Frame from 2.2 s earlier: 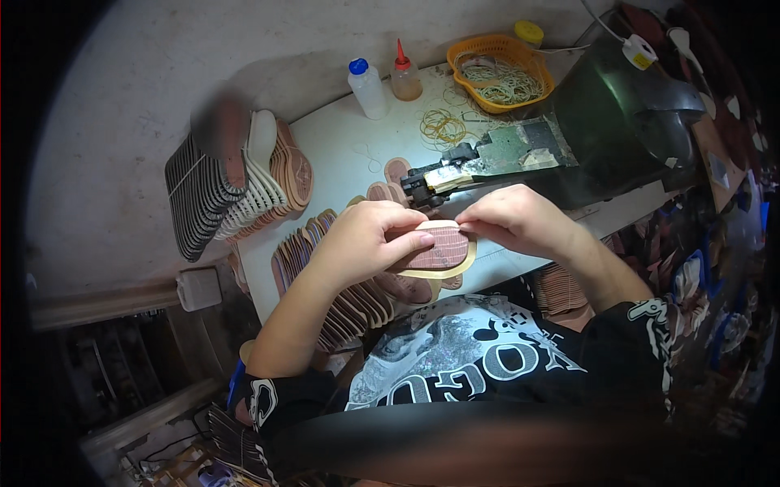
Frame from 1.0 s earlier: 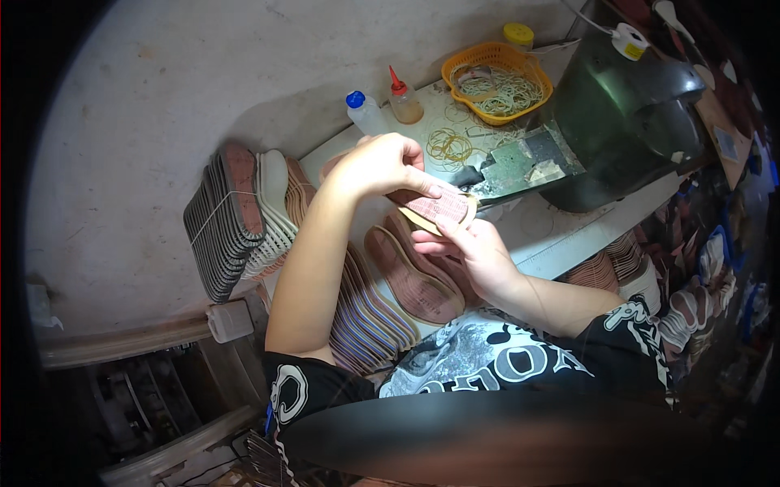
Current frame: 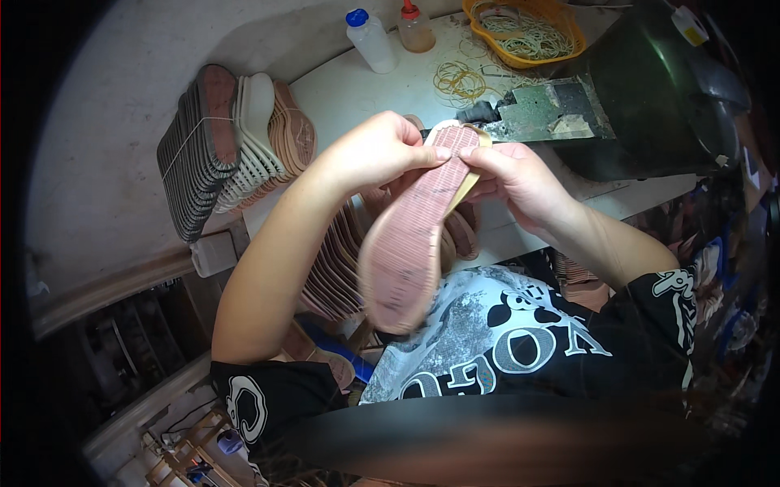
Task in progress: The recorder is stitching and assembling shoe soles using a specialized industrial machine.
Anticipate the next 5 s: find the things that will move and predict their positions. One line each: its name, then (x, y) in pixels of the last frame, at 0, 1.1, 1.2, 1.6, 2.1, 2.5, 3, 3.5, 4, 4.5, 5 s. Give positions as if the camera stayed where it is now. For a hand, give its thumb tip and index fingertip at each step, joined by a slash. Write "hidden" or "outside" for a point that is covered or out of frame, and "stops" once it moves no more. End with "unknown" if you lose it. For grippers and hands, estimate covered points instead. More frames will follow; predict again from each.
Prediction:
pink insole with beige edging: (420, 219) (484, 189) (483, 179) (434, 183) (387, 294) (439, 338) (463, 342) (444, 313) (447, 267) (398, 162) (395, 155)
left hand: (446, 156)/(422, 172) (453, 121)/(427, 155) (448, 116)/(422, 150) (402, 81)/(407, 96) (423, 290)/(395, 219) (496, 325)/(442, 249) (503, 339)/(472, 261) (492, 317)/(447, 231) (463, 274)/(448, 211) (421, 145)/(401, 154) (429, 124)/(404, 145)
right hand: (468, 148)/(449, 165) (514, 214)/(503, 211) (517, 193)/(502, 194) (459, 182)/(443, 191) (455, 294)/(438, 231) (499, 312)/(497, 253) (508, 317)/(485, 272) (493, 293)/(464, 250) (475, 245)/(459, 209) (461, 177)/(448, 181) (471, 152)/(452, 159)

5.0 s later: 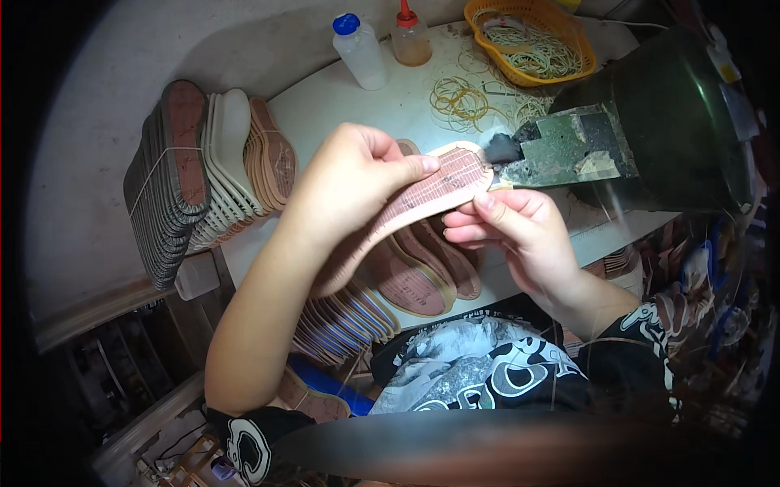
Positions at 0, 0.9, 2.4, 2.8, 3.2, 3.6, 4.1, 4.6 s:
pink insole with beige edging: (400, 209) (461, 332) (424, 289) stops
pink insole with beige edging: hidden hidden (364, 278) (385, 318) (424, 298) (406, 267) (406, 239) (456, 200)
left hand: (435, 161)/(404, 185) (459, 349)/(439, 362) (356, 286)/(344, 274) (327, 295)/(328, 258) (424, 302)/(409, 263) (438, 273)/(387, 239) (433, 232)/(382, 200) (427, 124)/(417, 113)
right hand: (485, 197)/(461, 204) (464, 390)/(453, 324) (393, 298)/(395, 290) (453, 346)/(444, 336) (450, 348)/(429, 326) (436, 310)/(437, 296) (441, 293)/(441, 281) (496, 267)/(478, 248)

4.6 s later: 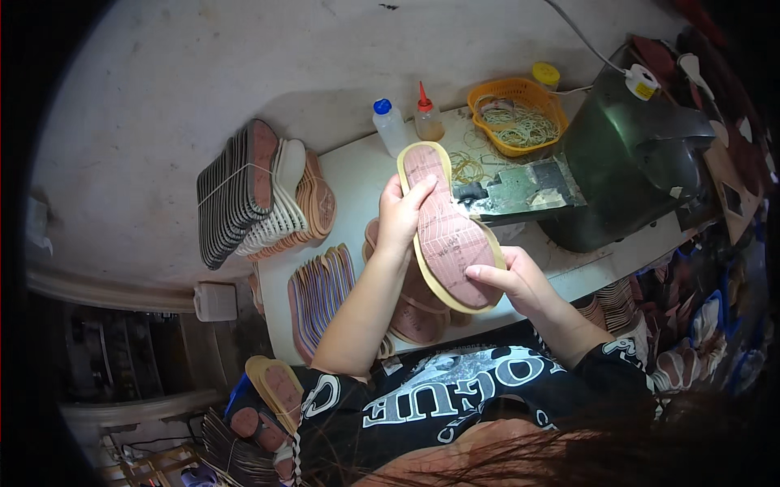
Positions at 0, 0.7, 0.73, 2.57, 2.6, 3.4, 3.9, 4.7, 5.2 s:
pink insole with beige edging: (446, 229) (432, 207) (434, 205) (456, 254) (457, 252) (444, 207) (427, 193) (409, 261) (461, 237)
left hand: (430, 177)/(425, 171) (416, 159)/(400, 156) (421, 158)/(402, 149) (450, 223)/(427, 243) (448, 221)/(424, 239) (423, 166)/(407, 189) (443, 200)/(439, 174) (449, 212)/(436, 236) (452, 196)/(428, 231)
right hand: (471, 274)/(461, 264) (445, 258)/(431, 262) (446, 254)/(431, 259) (469, 236)/(458, 251) (468, 232)/(457, 247) (462, 262)/(444, 271) (457, 224)/(437, 235) (458, 226)/(440, 245) (508, 268)/(494, 270)

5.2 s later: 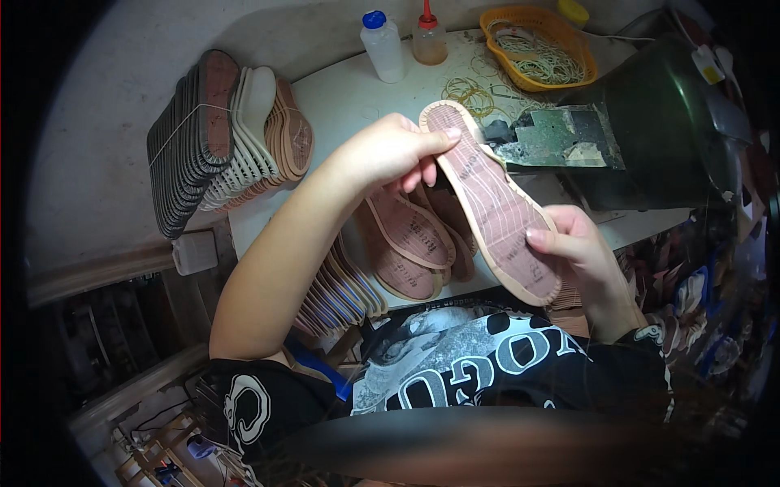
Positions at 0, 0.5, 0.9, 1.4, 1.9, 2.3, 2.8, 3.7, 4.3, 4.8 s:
pink insole with beige edging: (490, 205) (397, 218) (377, 253) (385, 261) (397, 206) (404, 229) stops
pink insole with beige edging: hidden hidden hidden hidden hidden (353, 240) (355, 250) (415, 215) (418, 186) (456, 170)
left hand: (462, 136)/(429, 178) (357, 165)/(363, 140) (327, 249)/(284, 224) (352, 308)/(280, 252) (341, 267)/(263, 231) (346, 254)/(320, 230) (334, 251)/(302, 234) (440, 229)/(400, 213) (444, 191)/(415, 167) (440, 116)/(433, 115)
right hand: (531, 234)/(510, 232) (432, 284)/(419, 271) (413, 303)/(401, 279) (408, 271)/(405, 287) (417, 228)/(406, 227) (364, 262)/(364, 247) (373, 261)/(383, 257) (438, 252)/(433, 248) (453, 250)/(456, 233) (494, 238)/(475, 229)

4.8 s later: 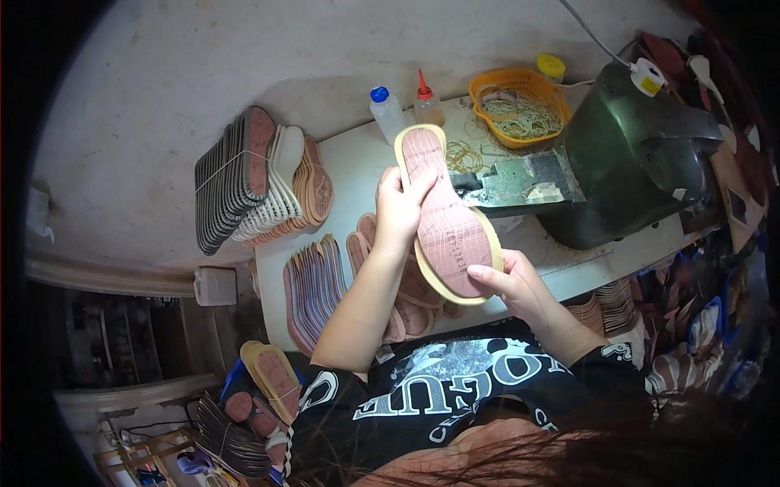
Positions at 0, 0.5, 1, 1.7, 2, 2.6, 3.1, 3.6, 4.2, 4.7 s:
pink insole with beige edging: (444, 217) (429, 209) (420, 205) (408, 215) (401, 223) (460, 261) (454, 242) (444, 225) (438, 194) (440, 202)
left hand: (432, 173)/(428, 173) (413, 155)/(386, 150) (439, 198)/(428, 183) (432, 196)/(406, 192) (425, 196)/(400, 201) (449, 216)/(430, 247) (438, 221)/(423, 231) (424, 184)/(405, 202) (439, 157)/(440, 124) (442, 199)/(433, 178)
right hand: (472, 270)/(459, 264) (456, 245)/(440, 253) (454, 209)/(433, 218) (455, 204)/(436, 213) (452, 199)/(435, 203) (460, 254)/(452, 243) (470, 262)/(459, 259) (467, 277)/(457, 284) (451, 221)/(437, 228) (453, 219)/(436, 224)

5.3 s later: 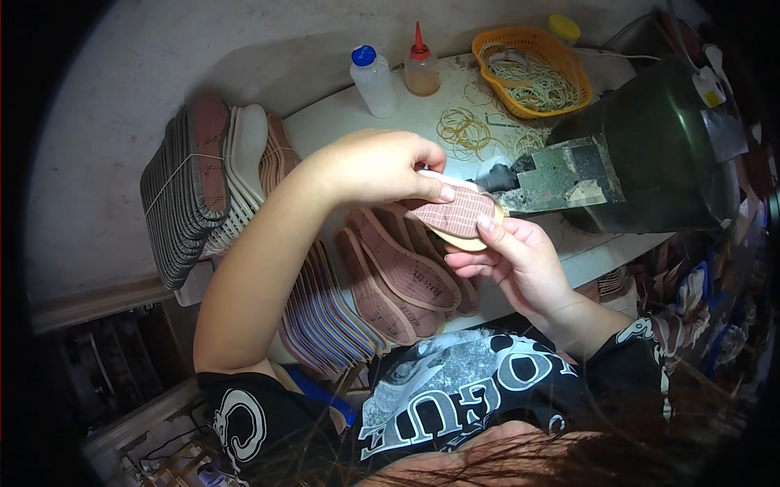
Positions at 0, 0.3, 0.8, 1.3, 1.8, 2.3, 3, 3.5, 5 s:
pink insole with beige edging: (445, 207) (439, 219) (416, 285) (485, 278) (482, 223) (411, 305) (414, 305) (421, 316) (418, 289)
left hand: (447, 203)/(426, 190) (443, 207)/(421, 202) (455, 217)/(440, 232) (469, 205)/(456, 241) (447, 162)/(422, 198) (372, 254)/(410, 251) (421, 303)/(418, 286) (403, 299)/(413, 287) (401, 268)/(410, 277)
right hand: (487, 222)/(457, 224) (491, 209)/(458, 219) (483, 208)/(460, 219) (471, 262)/(454, 258) (510, 246)/(488, 241) (426, 342)/(426, 324) (443, 314)/(446, 305) (446, 316)/(445, 302) (441, 282)/(441, 272)

